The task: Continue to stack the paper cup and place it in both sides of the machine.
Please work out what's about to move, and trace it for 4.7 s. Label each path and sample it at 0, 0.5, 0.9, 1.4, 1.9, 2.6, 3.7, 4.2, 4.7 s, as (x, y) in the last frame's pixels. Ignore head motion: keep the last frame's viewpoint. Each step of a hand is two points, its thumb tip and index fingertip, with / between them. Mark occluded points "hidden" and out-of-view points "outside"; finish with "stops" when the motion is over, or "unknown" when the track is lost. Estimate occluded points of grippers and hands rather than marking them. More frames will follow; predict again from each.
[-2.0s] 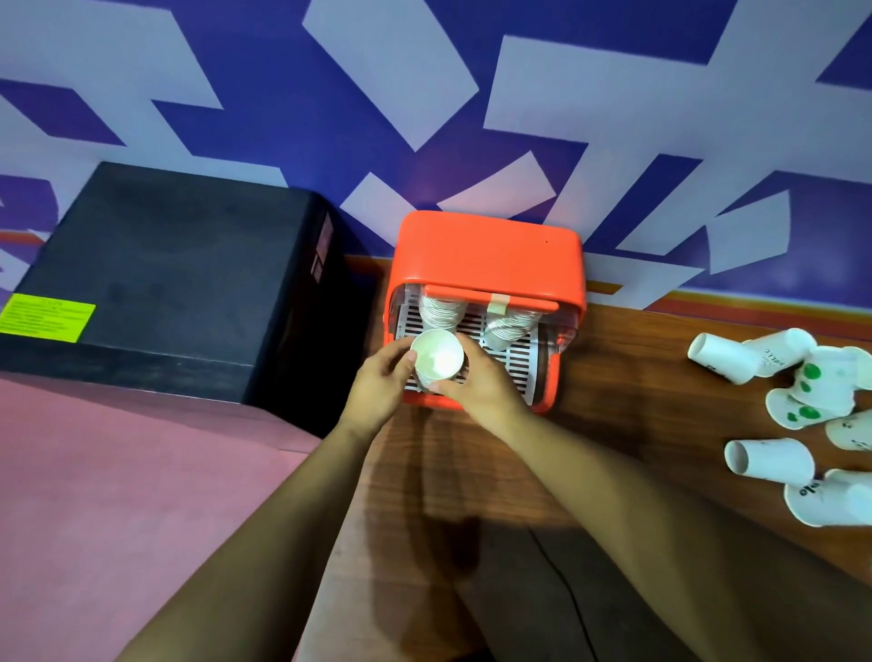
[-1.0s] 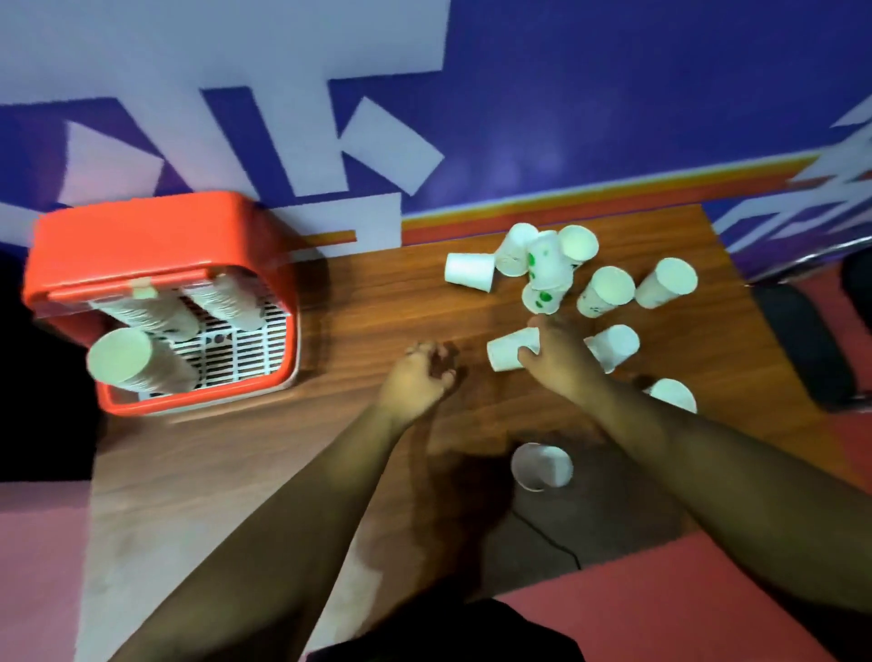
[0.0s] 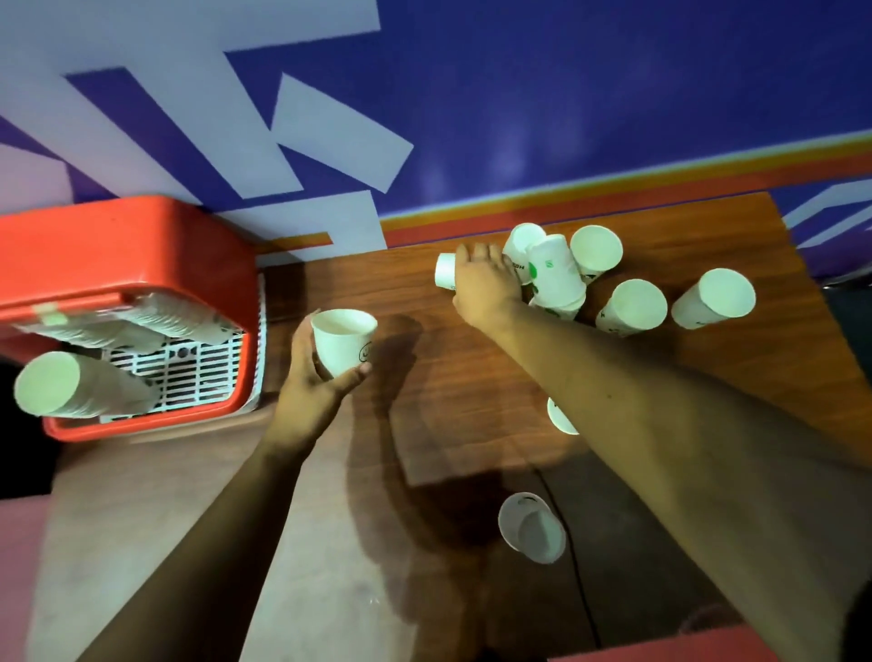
white paper cup with smiley face: (343, 341) (243, 370) outside outside (51, 389) hidden hidden hidden hidden
white paper cup with black lettering: (450, 272) (357, 310) (181, 359) (92, 391) (36, 374) (67, 375) hidden hidden hidden
white paper cup with black logo: (561, 415) (561, 415) (561, 415) (561, 415) (561, 415) (561, 415) (561, 415) (581, 414) (561, 399)
left hand: (367, 370)/(329, 318) (265, 389)/(218, 338) (19, 434)/outside (17, 414)/outside (50, 419)/(22, 353) (2, 399)/(14, 375) (147, 457)/(149, 459) (519, 447)/(506, 419) (563, 430)/(556, 380)
right hand: (466, 294)/(468, 255) (354, 349)/(373, 295) (157, 403)/(199, 335) (41, 421)/(107, 370) (3, 416)/(22, 332) (31, 413)/(53, 346) (307, 424)/(341, 377) (591, 432)/(614, 400) (616, 422)/(596, 411)

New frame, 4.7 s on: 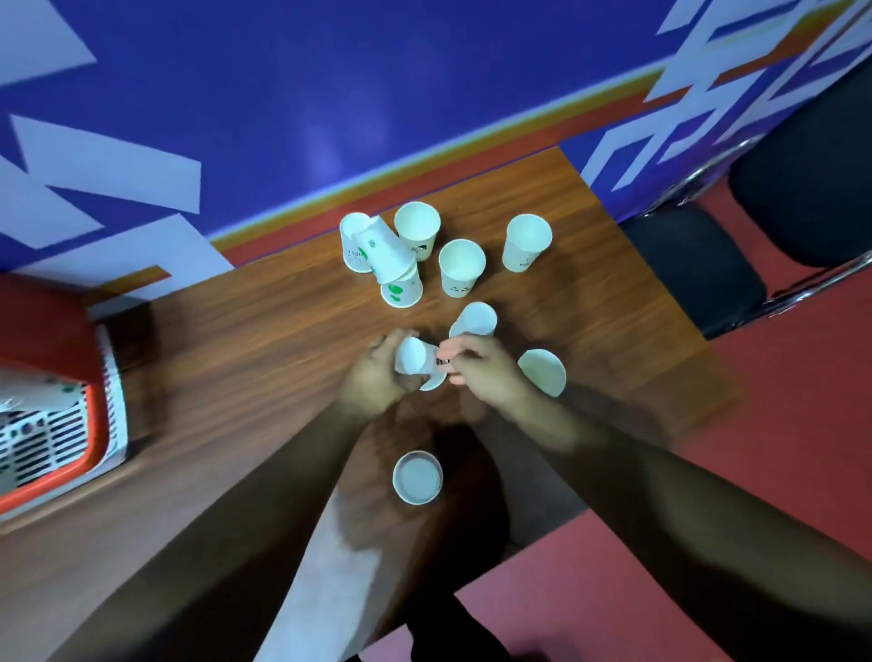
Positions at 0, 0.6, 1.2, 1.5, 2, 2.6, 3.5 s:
white paper cup with black logo: (421, 359) (354, 340) (90, 415) outside outside outside hidden
white paper cup with faint print: (474, 322) (425, 337) (163, 392) outside outside outside outside
left hand: (421, 384)/(408, 343) (345, 350)/(319, 328) (62, 464)/(14, 415) outside outside outside outside
right hand: (456, 362)/(440, 358) (424, 335)/(443, 309) (143, 423)/(121, 344) outside outside outside outside

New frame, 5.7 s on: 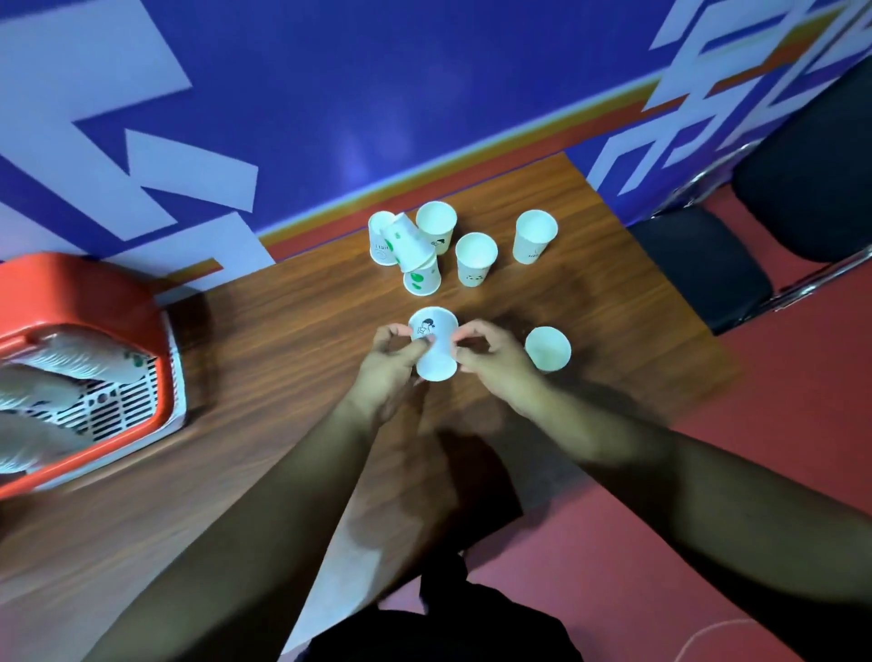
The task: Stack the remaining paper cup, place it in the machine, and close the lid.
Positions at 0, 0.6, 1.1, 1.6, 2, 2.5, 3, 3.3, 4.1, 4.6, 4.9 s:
white paper cup with cartoon figure: (433, 343) (428, 343) (238, 380) outside outside outside outside stops
white HELLO paper cup: (548, 348) (530, 351) (315, 329) (52, 433) (49, 422) (78, 413) (100, 396) (100, 397) (117, 405) stops
left hand: (431, 338)/(414, 338) (433, 352)/(420, 343) (239, 401)/(225, 361) outside outside outside (17, 457)/(28, 447) (54, 414)/(68, 397) (70, 443)/(68, 429) (277, 330)/(269, 324) (409, 283)/(382, 263)
right hand: (454, 350)/(450, 344) (521, 368)/(533, 329) (312, 332)/(328, 297) (60, 438)/(67, 384) (47, 434)/(60, 374) (68, 429)/(79, 365) (89, 423)/(101, 360) (94, 427)/(92, 380) (123, 407)/(136, 360) (367, 298)/(389, 275) (454, 273)/(480, 242)

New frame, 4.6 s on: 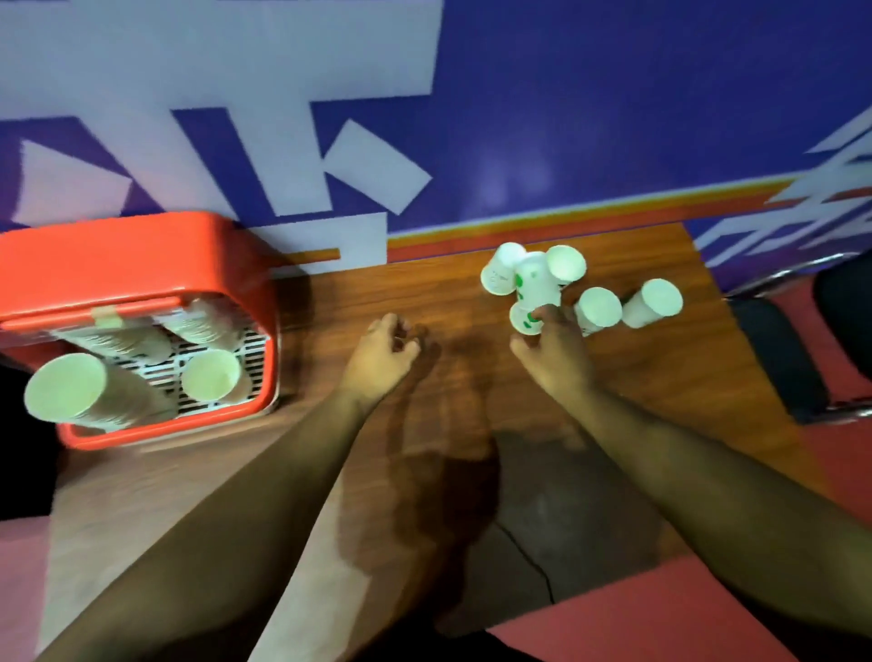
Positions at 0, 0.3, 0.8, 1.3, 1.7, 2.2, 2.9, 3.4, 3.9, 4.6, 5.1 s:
paper cup with green leaf print: (535, 281) (535, 281) (539, 282) (482, 264) (353, 324) (119, 421) (102, 431) (175, 361) (190, 360) (218, 368) (218, 372)
white paper cup with small dark marks: (597, 310) (597, 310) (591, 311) (557, 292) (406, 307) (233, 349) (216, 370) hidden hidden hidden hidden
left hand: (413, 345)/(409, 338) (545, 328)/(515, 298) (548, 270)/(519, 259) (471, 262)/(467, 264) (365, 342)/(334, 299) (146, 446)/(81, 394) (129, 455)/(58, 406) (197, 392)/(152, 348) (176, 382)/(162, 353) (197, 389)/(186, 360) (216, 417)/(204, 400)
right hand: (513, 337)/(534, 317) (588, 329)/(619, 303) (590, 325)/(598, 325) (560, 301)/(581, 282) (400, 317)/(414, 264) (216, 386)/(226, 322) (217, 416)/(218, 343) (177, 362)/(179, 332) (198, 381)/(199, 335) (223, 389)/(227, 342) (270, 381)/(280, 348)

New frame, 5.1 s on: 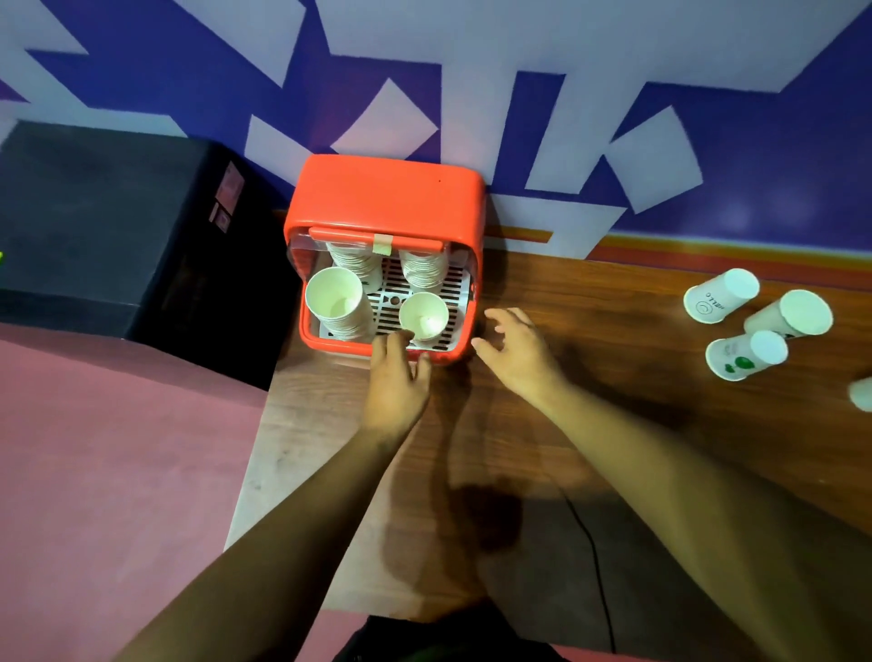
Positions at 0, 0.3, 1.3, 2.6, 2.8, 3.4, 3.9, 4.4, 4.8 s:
paper cup with green leaf print: (745, 355) (745, 355) (743, 365) (498, 345) (466, 322) (425, 309) hidden hidden hidden
white HELLO paper cup: (721, 295) (721, 295) (706, 310) (444, 336) (387, 331) (335, 307) (413, 302) (419, 294) (425, 307)
left hand: (424, 358)/(415, 340) (540, 341)/(534, 334) (718, 314)/(731, 268) (480, 352)/(452, 305) (409, 325)/(387, 293) (340, 315)/(315, 272) (426, 314)/(394, 270) (425, 310)/(401, 266) (427, 328)/(409, 286)
right hand: (475, 342)/(486, 314) (643, 349)/(658, 322) (753, 375)/(777, 345) (493, 347)/(513, 301) (460, 334)/(477, 291) (410, 337)/(434, 293) (437, 279)/(430, 266) (429, 310)/(437, 272) (429, 331)/(438, 286)

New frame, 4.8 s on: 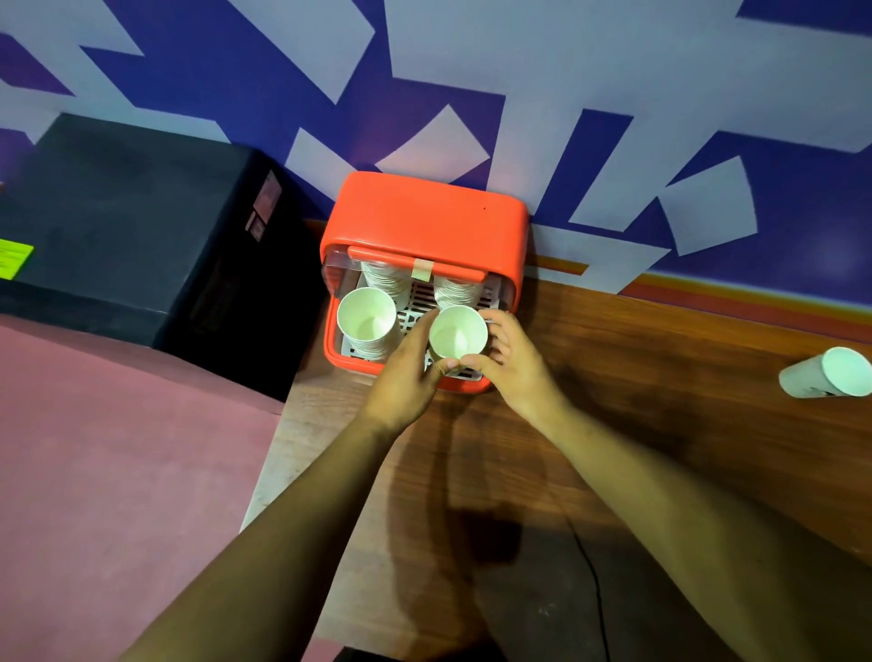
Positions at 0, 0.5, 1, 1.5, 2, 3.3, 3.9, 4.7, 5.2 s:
white paper cup with dark print: (827, 374) (827, 374) (827, 374) (827, 374) (836, 374) (446, 341) (458, 340) hidden hidden
white paper cup with small print: outside outside outside outside outside (572, 343) (537, 347) (463, 341) (453, 340)
left hand: (458, 357)/(442, 312) (441, 362)/(430, 319) (489, 377)/(483, 363) (807, 377)/(786, 349) (862, 409)/(853, 346) (487, 369)/(427, 319) (474, 374)/(444, 313) (385, 361)/(343, 316) (388, 349)/(363, 297)
right hand: (460, 361)/(474, 317) (457, 361)/(471, 314) (575, 378)/(585, 355) outside outside (593, 377)/(625, 324) (530, 369)/(569, 320) (437, 371)/(470, 317) (427, 366)/(460, 318)

